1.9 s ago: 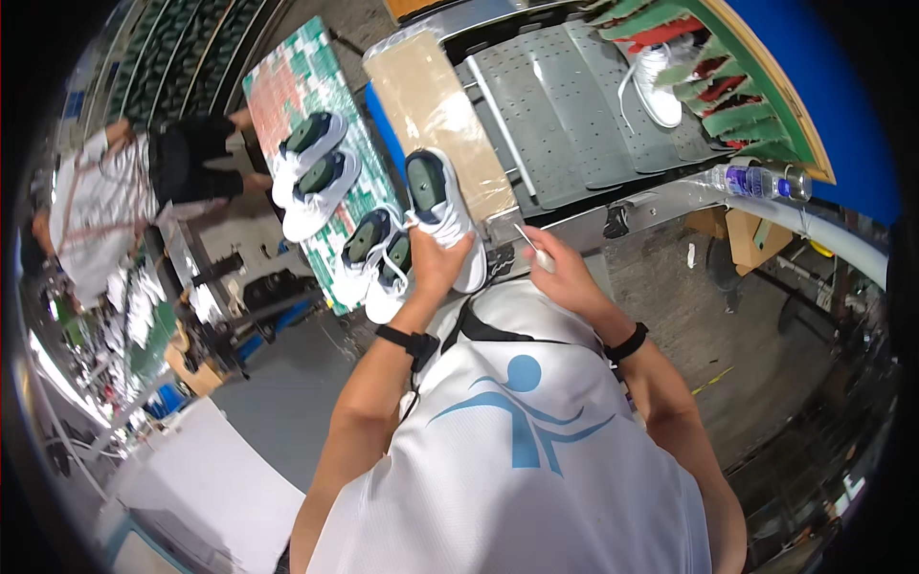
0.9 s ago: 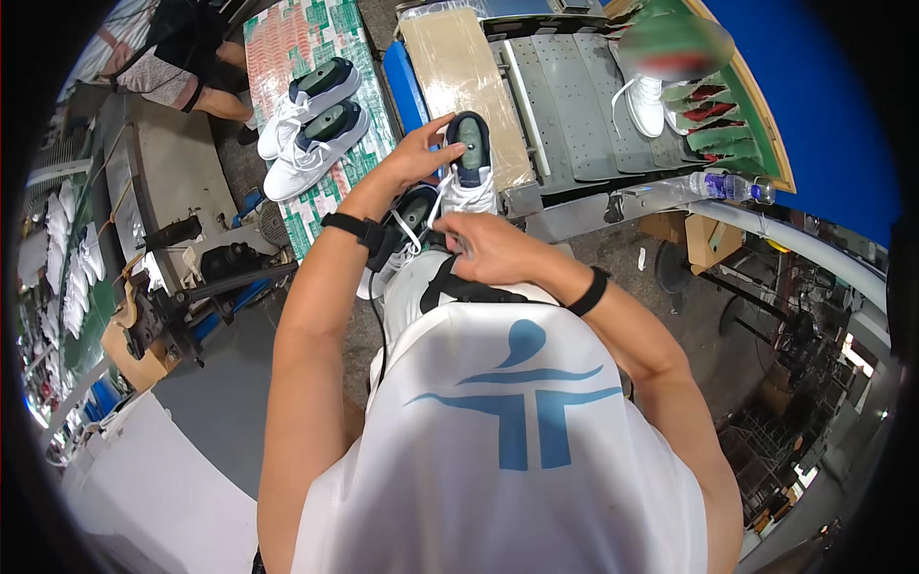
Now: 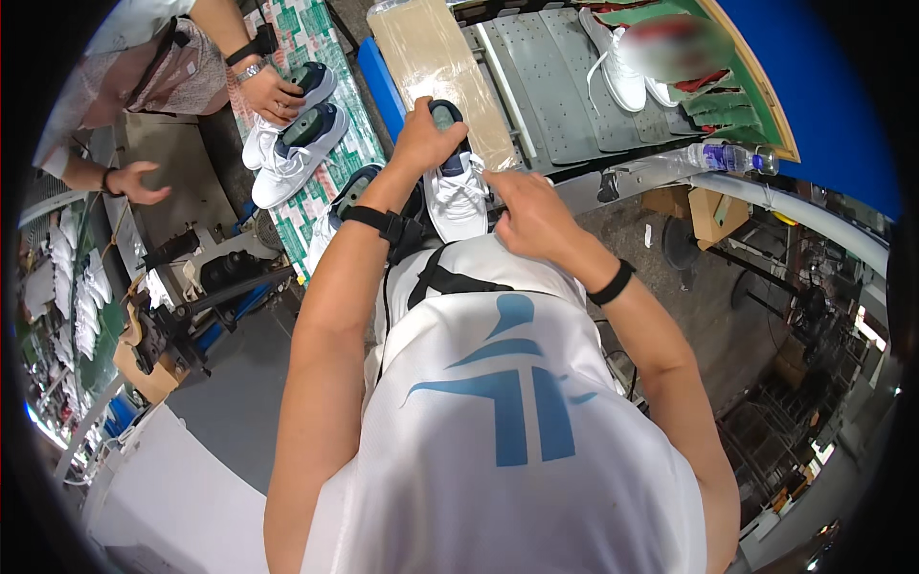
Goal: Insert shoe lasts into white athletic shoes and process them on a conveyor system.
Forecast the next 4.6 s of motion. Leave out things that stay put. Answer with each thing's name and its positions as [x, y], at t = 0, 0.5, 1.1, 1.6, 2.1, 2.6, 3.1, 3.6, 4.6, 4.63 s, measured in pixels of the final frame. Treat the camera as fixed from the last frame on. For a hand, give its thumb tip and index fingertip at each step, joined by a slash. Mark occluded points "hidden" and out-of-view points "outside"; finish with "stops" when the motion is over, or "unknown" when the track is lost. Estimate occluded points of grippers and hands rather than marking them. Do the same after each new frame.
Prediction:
white-handled lace hook tool: hidden hidden [551, 187] [550, 200] [550, 210] [563, 267] hidden hidden [521, 185] [518, 182]
white sneaker with green last: [454, 175] [456, 176] [457, 177] [455, 165] [459, 162] [313, 105] [290, 112] stops
white sneaker with green last: [617, 69] [617, 69] [617, 69] [617, 69] [617, 69] [617, 69] [617, 69] [576, 65] [445, 186] [442, 181]
left hand: [462, 126]/[425, 103] [466, 129]/[429, 104] [464, 126]/[425, 106] [465, 127]/[424, 108] [484, 178]/[418, 131] [319, 113]/[318, 81] [543, 83]/[503, 50] [520, 46]/[521, 53] [388, 120]/[361, 92] [415, 124]/[386, 87]
right hand: [512, 219]/[494, 180] [528, 229]/[510, 188] [518, 227]/[494, 189] [474, 222]/[449, 193] [538, 224]/[539, 197] [559, 277]/[567, 256] [579, 261]/[585, 244] [593, 248]/[601, 233] [478, 221]/[459, 182] [471, 217]/[452, 178]

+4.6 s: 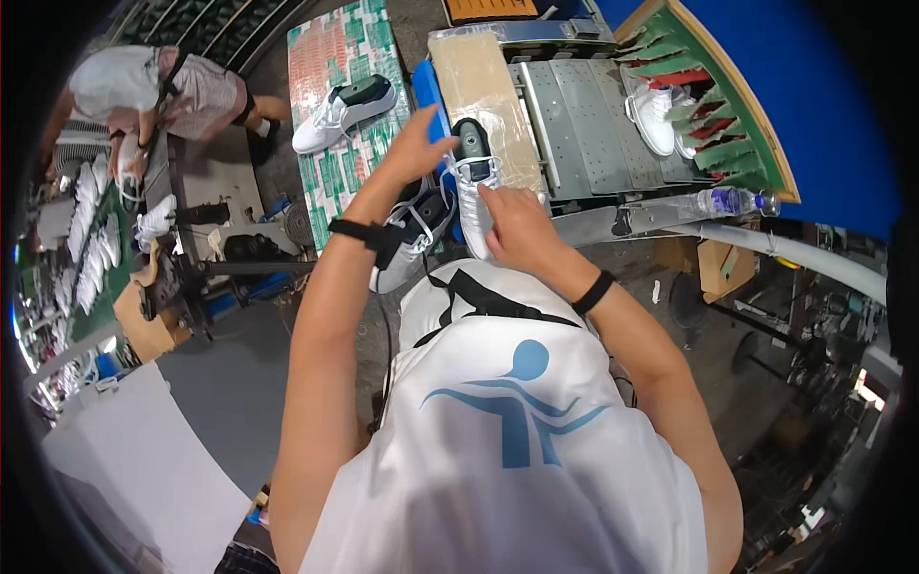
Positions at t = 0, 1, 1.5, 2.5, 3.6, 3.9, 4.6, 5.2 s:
white-handled lace hook tool: [540, 199] hidden hidden [561, 256] [543, 249] [537, 246] [545, 233] [552, 221]
white sneaker with green last: [475, 184] [475, 186] [471, 187] [377, 136] [362, 148] stops
white sneaker with green last: [652, 118] [652, 118] [652, 118] [652, 118] [462, 198] [503, 190] [496, 189] [489, 198]
left hand: [455, 142]/[433, 106] [482, 150]/[453, 127] [477, 154]/[448, 131] [388, 151]/[377, 121] [445, 212]/[413, 184] [476, 191]/[467, 203] [513, 169]/[504, 131] [503, 152]/[489, 138]
right hand: [495, 227]/[482, 189] [542, 245]/[521, 209] [532, 248]/[512, 214] [556, 271]/[561, 244] [528, 247]/[531, 218] [528, 250]/[523, 212] [453, 270]/[438, 248] [506, 241]/[500, 210]

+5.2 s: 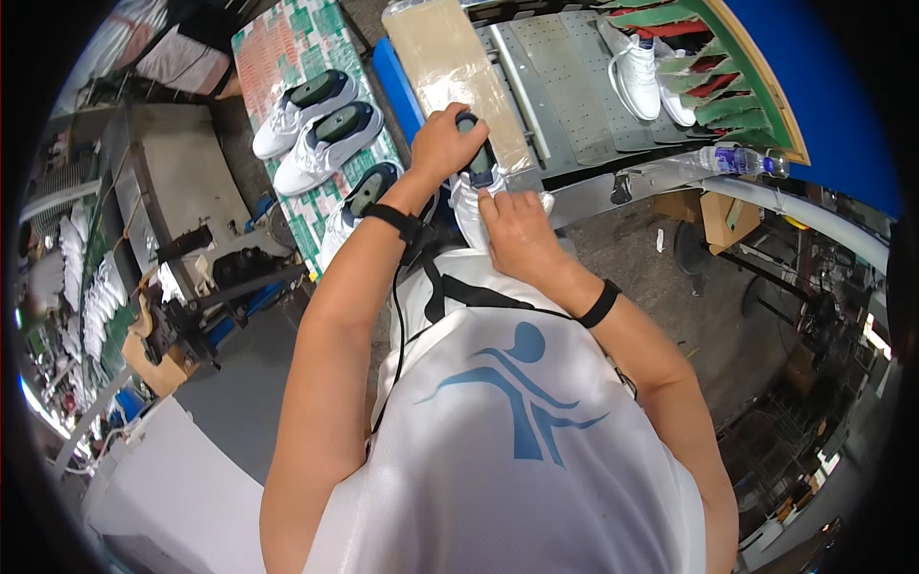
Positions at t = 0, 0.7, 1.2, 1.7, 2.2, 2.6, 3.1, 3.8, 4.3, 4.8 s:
white-handled lace hook tool: [546, 201] hidden hidden [576, 199] [560, 211] [549, 219] [537, 228] [566, 249] [588, 240] [611, 236]
white sneaker with green last: [475, 179] [479, 179] [479, 184] [478, 179] [481, 184] [473, 177] [479, 168] [389, 83] [310, 123] [310, 123]
white sneaker with green last: [635, 75] [635, 75] [635, 75] [635, 75] [635, 75] [635, 75] [635, 75] [635, 75] [635, 75] [559, 87]
left hand: [484, 128]/[466, 113] [491, 125]/[464, 110] [484, 125]/[467, 111] [479, 122]/[462, 107] [479, 127]/[461, 113] [474, 119]/[450, 104] [506, 167]/[453, 111] [397, 91]/[365, 66] [568, 90]/[526, 51] [536, 91]/[524, 82]
right hand: [498, 227]/[488, 195] [523, 220]/[510, 187] [534, 230]/[520, 197] [532, 228]/[520, 200] [544, 246]/[526, 208] [502, 248]/[475, 214] [531, 237]/[528, 211] [555, 259]/[561, 238] [582, 248]/[589, 230] [604, 241]/[609, 217]

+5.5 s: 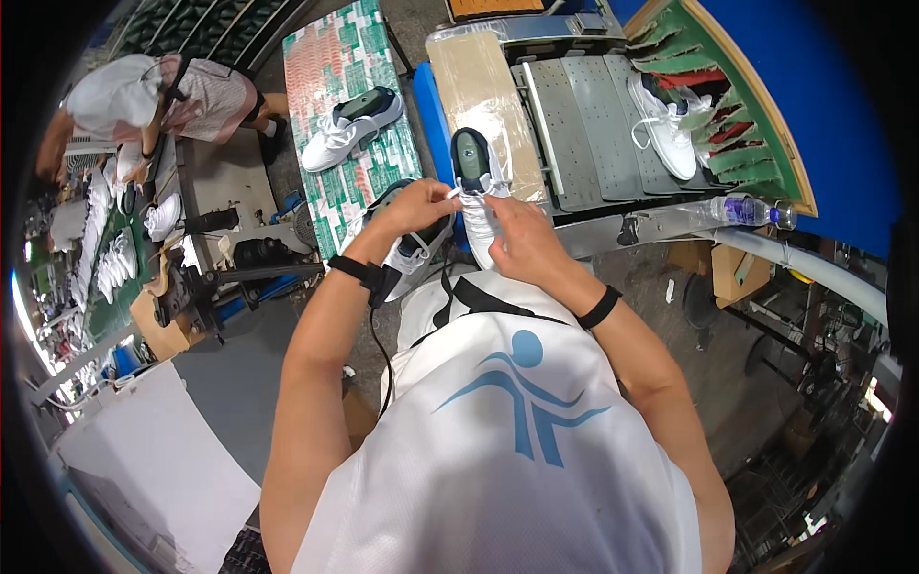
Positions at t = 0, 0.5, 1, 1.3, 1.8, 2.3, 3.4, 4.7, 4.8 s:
white-handled lace hook tool: [573, 238] [531, 204] hidden hidden hidden [541, 233] [609, 273] hidden hidden
white sneaker with green last: [477, 194] [468, 191] [476, 198] [480, 197] [478, 196] [479, 196] [350, 171] stops
white sneaker with green last: [665, 129] [665, 129] [665, 129] [665, 129] [665, 129] [665, 129] [665, 129] [489, 182] [488, 183]
left hand: [463, 203]/[457, 211] [463, 169]/[449, 135] [484, 165]/[466, 133] [484, 166]/[460, 132] [483, 164]/[454, 132] [499, 191]/[448, 145] [633, 146]/[582, 119] [424, 178]/[426, 183] [420, 155]/[425, 162]
right hand: [502, 240]/[490, 200] [488, 241]/[473, 206] [509, 242]/[496, 209] [537, 264]/[520, 228] [509, 265]/[493, 232] [532, 241]/[524, 210] [601, 283]/[610, 257] [494, 250]/[480, 220] [505, 240]/[490, 208]

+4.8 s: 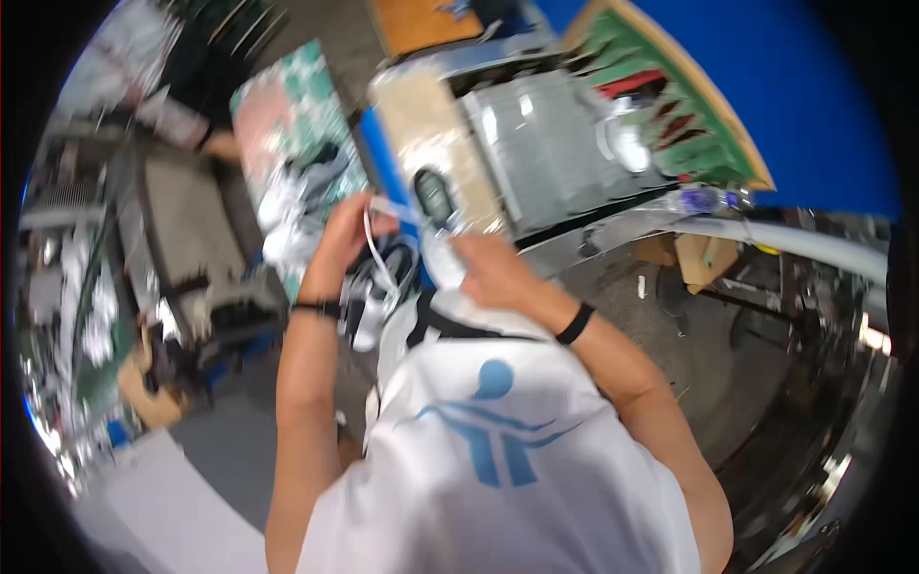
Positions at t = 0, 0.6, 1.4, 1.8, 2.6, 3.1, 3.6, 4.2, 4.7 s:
white-handled lace hook tool: hidden hidden hidden hidden [524, 255] [498, 275] [539, 274] [575, 280] [583, 271]
white sneaker with green last: [438, 230] [445, 230] [441, 237] [441, 237] [445, 240] [442, 236] [386, 200] [297, 170] [297, 170]
white sneaker with green last: [626, 138] [626, 138] [626, 138] [626, 138] [626, 138] [626, 138] [626, 138] [626, 138] [529, 144]
left hand: [369, 215]/[375, 221] [435, 208]/[420, 173] [444, 200]/[409, 175] [440, 200]/[410, 177] [446, 199]/[409, 175] [468, 229]/[409, 189] [340, 190]/[340, 181] [568, 149]/[517, 119] [485, 155]/[478, 144]
right hand: [464, 282]/[444, 254] [436, 313]/[420, 297] [487, 267]/[471, 235] [515, 280]/[495, 247] [492, 292]/[472, 259] [493, 279]/[484, 244] [533, 286]/[533, 262] [567, 290]/[572, 265] [578, 281]/[580, 254]

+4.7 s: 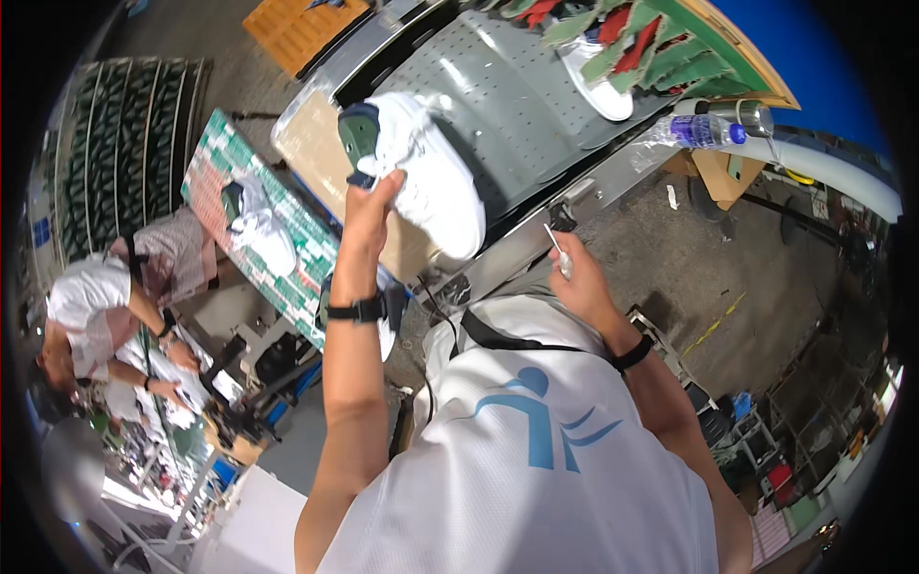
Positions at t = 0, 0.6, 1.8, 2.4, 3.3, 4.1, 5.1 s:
white-handled lace hook tool: [561, 257] hidden [457, 270] [456, 281] [525, 267] [604, 255] [552, 264]
white sneaker with green last: [416, 172] [364, 294] [390, 273] [383, 272] [300, 265] [303, 291] [303, 291]
white sneaker with green last: [599, 79] [599, 79] [599, 79] [599, 79] [599, 79] [531, 80] [389, 233]
left hand: [400, 171]/[395, 153] [355, 269]/[326, 234] [384, 231]/[355, 201] [407, 259]/[357, 239] [320, 261]/[292, 238] [545, 87]/[507, 68] [416, 213]/[394, 179]
right hand: [556, 270]/[555, 236] [413, 310]/[381, 291] [443, 305]/[410, 281] [452, 290]/[438, 262] [519, 281]/[515, 247] [597, 268]/[598, 234] [543, 278]/[543, 248]

